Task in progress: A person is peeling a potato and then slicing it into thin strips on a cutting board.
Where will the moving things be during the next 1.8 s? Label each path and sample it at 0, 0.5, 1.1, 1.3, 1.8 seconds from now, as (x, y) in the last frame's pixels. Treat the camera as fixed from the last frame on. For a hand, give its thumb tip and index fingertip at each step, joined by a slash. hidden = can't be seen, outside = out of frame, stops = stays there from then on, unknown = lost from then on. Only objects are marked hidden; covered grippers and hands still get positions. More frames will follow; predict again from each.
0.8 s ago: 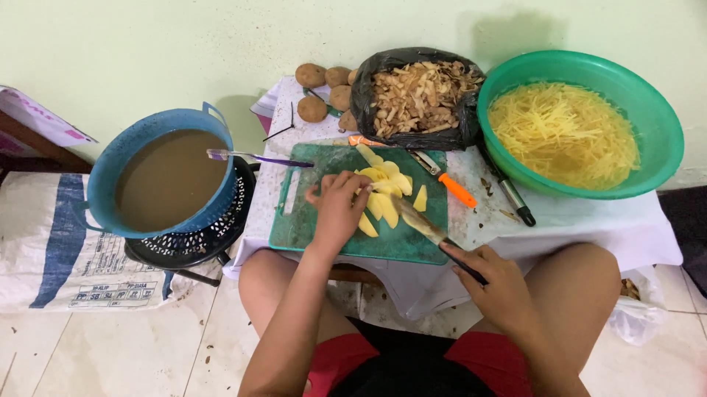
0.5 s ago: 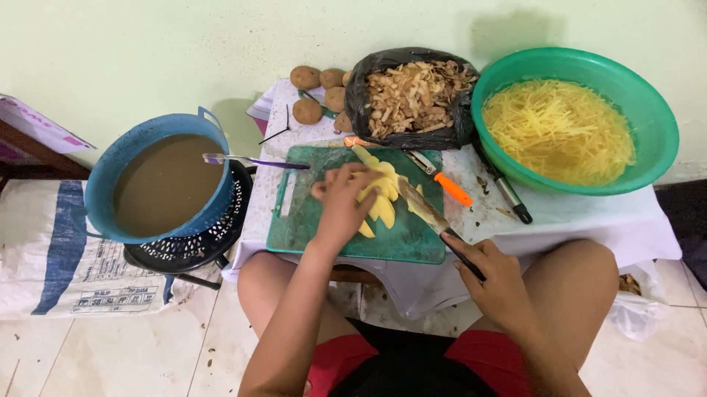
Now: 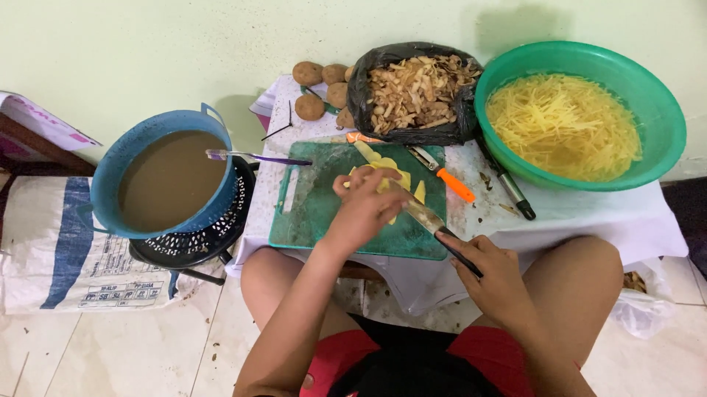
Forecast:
black-handled kitchen knife: (437, 229) (445, 240) (386, 243) (387, 244) (383, 238)
left hand: (404, 208)/(409, 200) (351, 193)/(351, 182) (363, 222)/(360, 215) stops
right hand: (453, 264)/(440, 237) (453, 268)/(449, 238) (399, 278)/(395, 244) (399, 279)/(394, 247) (390, 273)/(386, 243)

